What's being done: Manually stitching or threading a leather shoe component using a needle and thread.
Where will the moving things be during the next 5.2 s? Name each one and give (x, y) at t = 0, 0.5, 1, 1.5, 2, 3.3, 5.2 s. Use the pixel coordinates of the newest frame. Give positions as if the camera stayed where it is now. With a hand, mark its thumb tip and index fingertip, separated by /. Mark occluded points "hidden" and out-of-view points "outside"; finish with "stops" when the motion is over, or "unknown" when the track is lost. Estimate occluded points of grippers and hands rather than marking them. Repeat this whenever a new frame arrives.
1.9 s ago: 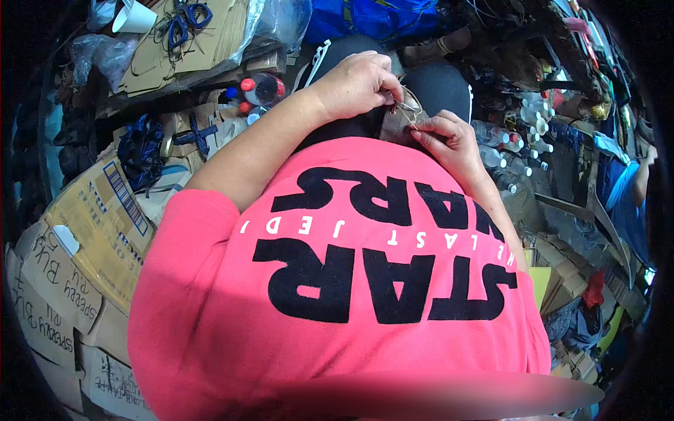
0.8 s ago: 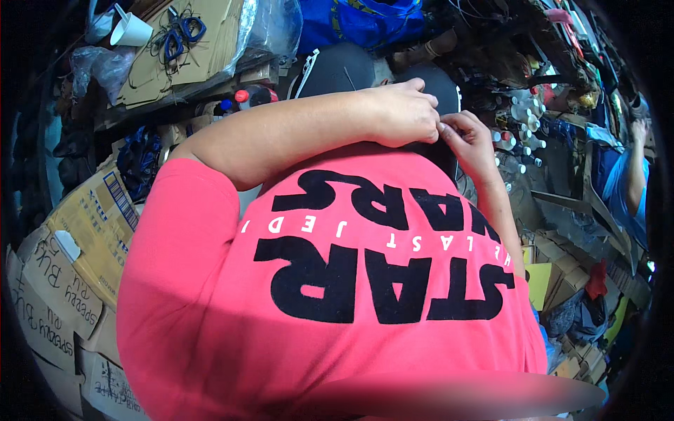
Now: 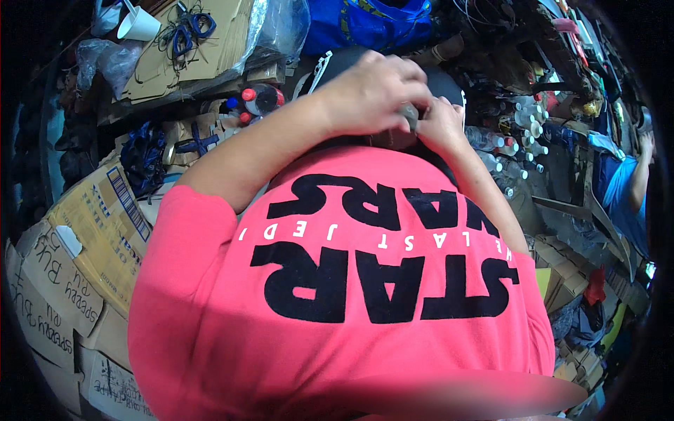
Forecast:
tan thread with needle: hidden (404, 90) (404, 97) (427, 120) (458, 124) (372, 71) (397, 104)
left hand: (403, 119)/(416, 107) (391, 80)/(389, 72) (395, 108)/(388, 97) (383, 117)/(383, 107) (398, 107)/(393, 97) (354, 32)/(357, 41) (381, 99)/(389, 101)
right hand: (410, 122)/(412, 112) (420, 137)/(422, 120) (416, 129)/(422, 128) (439, 172)/(446, 169) (492, 142)/(493, 137) (417, 133)/(437, 135) (423, 134)/(425, 116)

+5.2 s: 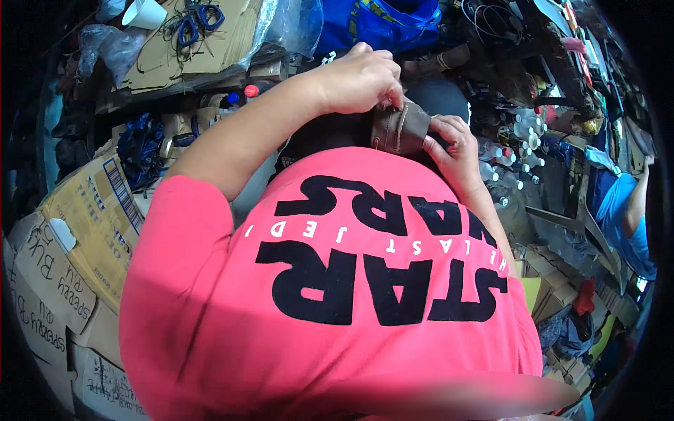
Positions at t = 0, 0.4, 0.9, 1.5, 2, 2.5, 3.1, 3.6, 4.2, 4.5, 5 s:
brown leather shoe upper: (400, 126) (402, 127) (418, 130) (417, 128) (408, 131) (408, 131) (408, 131) (408, 131) (381, 102) (383, 101) (400, 111)
tan thread with needle: (401, 111) (403, 116) (446, 117) (452, 127) (451, 148) (451, 128) (446, 121) (446, 110) (350, 50) (383, 57) (435, 78)
left hand: (386, 104)/(393, 107) (403, 117)/(419, 89) (408, 153)/(422, 109) (409, 151)/(417, 113) (470, 115)/(462, 115) (474, 99)/(469, 97) (432, 123)/(431, 117) (444, 58)/(442, 68) outside (371, 8)/(375, 15) (501, 65)/(495, 63)
right hand: (424, 142)/(427, 124) (425, 135)/(424, 126) (439, 147)/(436, 140) (507, 117)/(497, 121) (472, 152)/(466, 136) (470, 123)/(465, 113) (454, 128)/(453, 123) (455, 145)/(455, 141) (429, 88)/(424, 114) (432, 84)/(418, 85) (443, 88)/(433, 75)

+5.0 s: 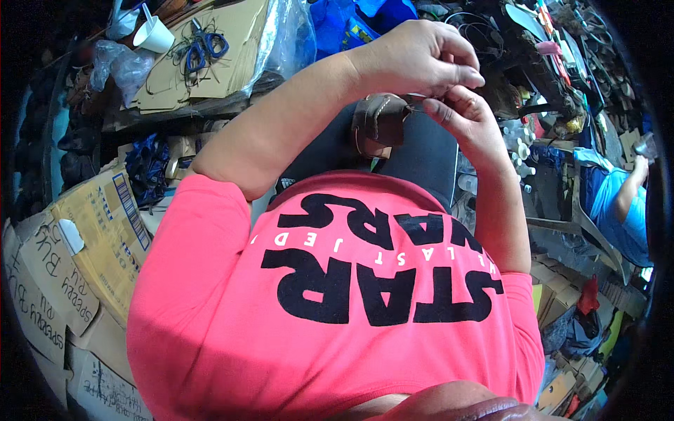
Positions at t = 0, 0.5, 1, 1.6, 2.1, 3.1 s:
tan thread with needle: (418, 97) (431, 104) (431, 100) (423, 92) (409, 92) (416, 133)
left hand: (476, 78)/(471, 78) (421, 104)/(417, 101) (417, 100)/(411, 95) (426, 72)/(429, 74) (373, 24)/(383, 33) (423, 132)/(435, 96)
right hand: (426, 106)/(417, 95) (446, 115)/(442, 105) (443, 107)/(440, 102) (437, 92)/(438, 86) (460, 100)/(449, 100) (440, 124)/(425, 127)

